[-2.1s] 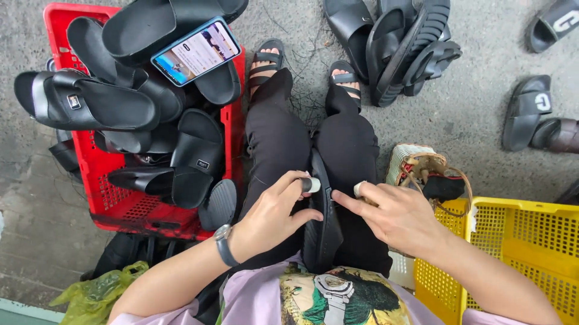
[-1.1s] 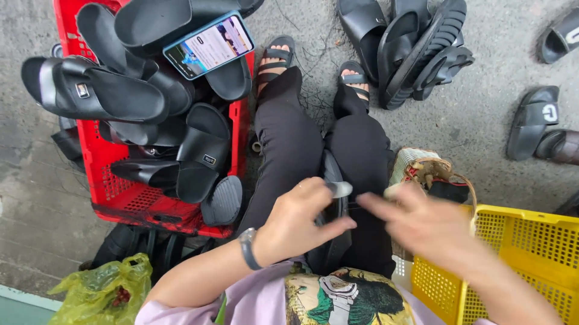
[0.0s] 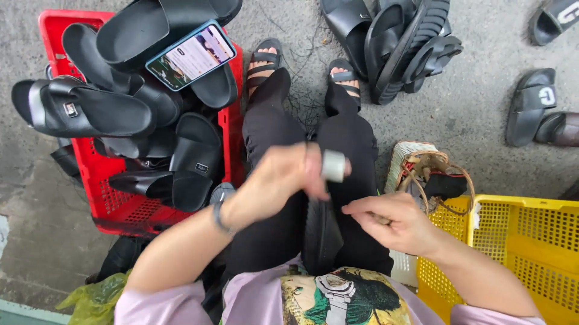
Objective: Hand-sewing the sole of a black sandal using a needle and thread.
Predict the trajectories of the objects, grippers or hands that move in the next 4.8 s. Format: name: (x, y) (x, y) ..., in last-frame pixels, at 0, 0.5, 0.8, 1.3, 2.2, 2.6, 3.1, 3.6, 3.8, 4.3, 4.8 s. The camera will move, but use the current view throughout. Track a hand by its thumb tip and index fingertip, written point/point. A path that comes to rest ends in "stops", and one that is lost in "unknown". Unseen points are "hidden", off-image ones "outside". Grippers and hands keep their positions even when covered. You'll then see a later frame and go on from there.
black slide sandal with stitched sole: (320, 226) (320, 226) (317, 215) (309, 218) (316, 221) (319, 218) (313, 232) (322, 209) (323, 212) (316, 215) (314, 215)
wooden-handled sewing awl needle: (375, 218) (360, 198) (346, 198) (331, 200) (342, 201) (331, 197) (334, 260) (329, 238) (332, 241) (341, 239) (340, 257)
thin black thread: (283, 206) (296, 195) (300, 197) (307, 201) (252, 211) (254, 212) (247, 246) (258, 224) (310, 231) (263, 225) (260, 229)
left hand: (311, 157)/(328, 184) (277, 171)/(264, 171) (326, 216)/(305, 197) (304, 218)/(307, 214) (311, 216)/(304, 206) (317, 212)/(307, 192) (310, 251)/(301, 229) (310, 225)/(292, 200) (313, 236)/(303, 225) (315, 263)/(305, 263) (310, 255)/(298, 248)
right hand: (353, 210)/(343, 210) (361, 203)/(333, 194) (356, 205)/(334, 193) (341, 208)/(337, 194) (364, 208)/(336, 194) (353, 205)/(334, 195) (342, 266)/(337, 255) (336, 241)/(331, 234) (345, 243)/(331, 234) (353, 252)/(340, 242) (342, 257)/(336, 232)

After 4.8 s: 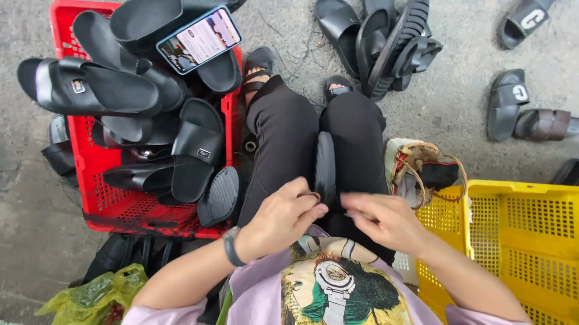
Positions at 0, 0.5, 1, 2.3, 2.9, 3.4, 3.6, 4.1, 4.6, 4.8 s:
wooden-handled sewing awl needle: (351, 213) (352, 193) (346, 186) (353, 211) (348, 206) (394, 225) (361, 202) (349, 188) (361, 193) (359, 198)
thin black thread: (271, 188) hidden hidden (271, 184) (285, 157) (268, 186) (354, 163) (312, 156) (268, 149) (264, 168)
left hand: (324, 205)/(310, 204) (276, 108)/(273, 112) (325, 192)/(308, 178) (327, 196)/(321, 204) (318, 209)/(307, 215) (329, 211)/(305, 218) (330, 209)/(301, 191) (319, 125)/(323, 148) (316, 183)/(302, 172) (327, 201)/(307, 186)
right hand: (352, 215)/(346, 187) (351, 192)/(342, 181) (361, 194)/(339, 180) (370, 215)/(352, 202) (355, 206)/(345, 189) (399, 219)/(398, 206) (361, 209)/(354, 183) (344, 196)/(335, 196) (362, 198)/(337, 185) (360, 200)/(335, 185)

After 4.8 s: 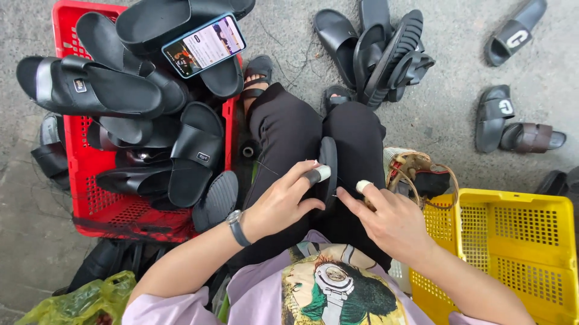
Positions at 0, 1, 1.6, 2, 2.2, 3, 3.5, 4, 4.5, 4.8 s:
wooden-handled sewing awl needle: (360, 200) (343, 195) (375, 206) (336, 236) (344, 202) (355, 235) (372, 217) (404, 218) stops
thin black thread: (268, 170) hidden (267, 193) (349, 187) (267, 197) (340, 215) (346, 204) (370, 195) (302, 173) (294, 175)
red-handled thread snips: hidden hidden hidden (403, 218) (403, 218) (403, 218) (403, 218) (396, 210) (399, 214) (392, 207)
left hand: (329, 204)/(309, 188) (314, 194)/(316, 200) (323, 206)/(312, 203) (329, 210)/(316, 208) (320, 211)/(300, 216) (318, 210)/(302, 205) (326, 206)/(297, 193) (339, 202)/(330, 187) (344, 199)/(340, 191) (343, 202)/(340, 195)
right hand: (361, 203)/(337, 188) (344, 200)/(344, 187) (377, 210)/(352, 193) (341, 237)/(330, 231) (339, 205)/(338, 192) (351, 235)/(350, 239) (366, 216)/(359, 220) (394, 221)/(400, 208) (405, 227)/(403, 215) (391, 211)/(390, 208)

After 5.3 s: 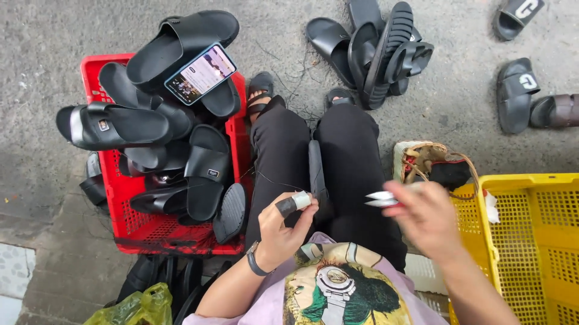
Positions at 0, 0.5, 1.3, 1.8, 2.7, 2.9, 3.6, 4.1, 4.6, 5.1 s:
black slide sandal with stitched sole: (318, 179) (318, 179) (317, 173) (319, 181) (319, 181) (319, 181) (319, 181) (313, 210) (308, 244) (321, 202)
wooden-handled sewing awl needle: (398, 219) (350, 216) (350, 215) (350, 220) (413, 192) (410, 203) (403, 192) hidden hidden hidden
red-handled thread snips: (385, 200) (330, 195) (328, 197) (330, 199) (410, 175) (427, 190) hidden hidden (413, 211) (413, 211)
left hand: (315, 206)/(310, 199) (311, 211)/(304, 205) (298, 199)/(297, 205) (276, 194)/(277, 177) (264, 195)/(259, 189) (264, 184)/(258, 174) (279, 181)/(272, 163) (269, 230)/(279, 201) (301, 270)/(296, 238) (329, 267)/(307, 221)
right hand: (391, 207)/(391, 185) (337, 196)/(331, 184) (333, 197)/(326, 184) (334, 202)/(330, 185) (409, 191)/(414, 167) (412, 209)/(416, 198) (396, 188)/(393, 173) (305, 224)/(292, 204) (328, 271)/(322, 263) (329, 223)/(328, 202)

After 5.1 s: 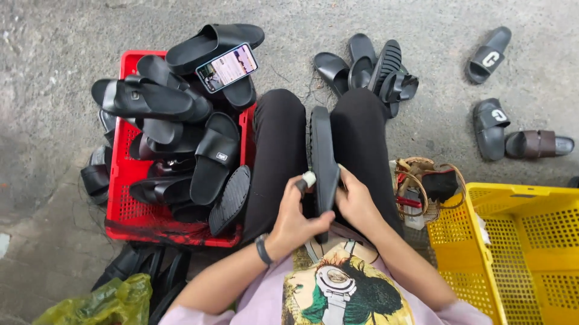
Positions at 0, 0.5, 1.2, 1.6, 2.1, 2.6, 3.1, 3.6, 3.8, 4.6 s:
black slide sandal with stitched sole: (323, 170) (327, 159) stops
wooden-handled sewing awl needle: hidden hidden (355, 213) (359, 215) (336, 209) (335, 216) (341, 211) (332, 208) (338, 209) hidden
thin black thread: hidden hidden hidden hidden (265, 193) (271, 201) (331, 219) (266, 217) (266, 216) (365, 210)
black sandal with ridged sole: (231, 200) (231, 200) (231, 200) (231, 200) (231, 200) (231, 200) (231, 200) (231, 200) (231, 200) (235, 160)
left hand: (331, 213)/(311, 174) (335, 217)/(314, 180) (334, 221)/(315, 187) (335, 217)/(317, 189) (307, 229)/(312, 185) (275, 214)/(341, 186) (306, 234)/(322, 229) (317, 217)/(311, 202) (316, 220)/(313, 214) (253, 183)/(252, 182)
right hand: (331, 182)/(330, 166) (342, 198)/(342, 173) (356, 219)/(332, 204) (361, 223)/(335, 207) (333, 222)/(329, 189) (324, 222)/(316, 204) (350, 199)/(351, 206) (344, 216)/(337, 204) (351, 218)/(342, 205) unknown

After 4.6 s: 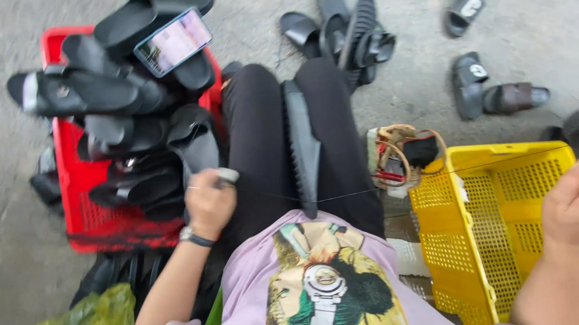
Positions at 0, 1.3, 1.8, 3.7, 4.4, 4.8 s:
wooden-handled sewing awl needle: hidden (425, 161) (413, 155) (481, 142) (464, 181) (328, 208)
thin black thread: (348, 195) hidden hidden (340, 194) (340, 194) (246, 198)
black slide sandal with metal badge: (188, 128) (190, 145) (96, 170) (127, 172) stops
black sandal with ridged sole: (201, 155) (162, 226) stops
left hand: (224, 182)/(221, 181) (193, 159)/(185, 159) (126, 190)/(109, 199) unknown

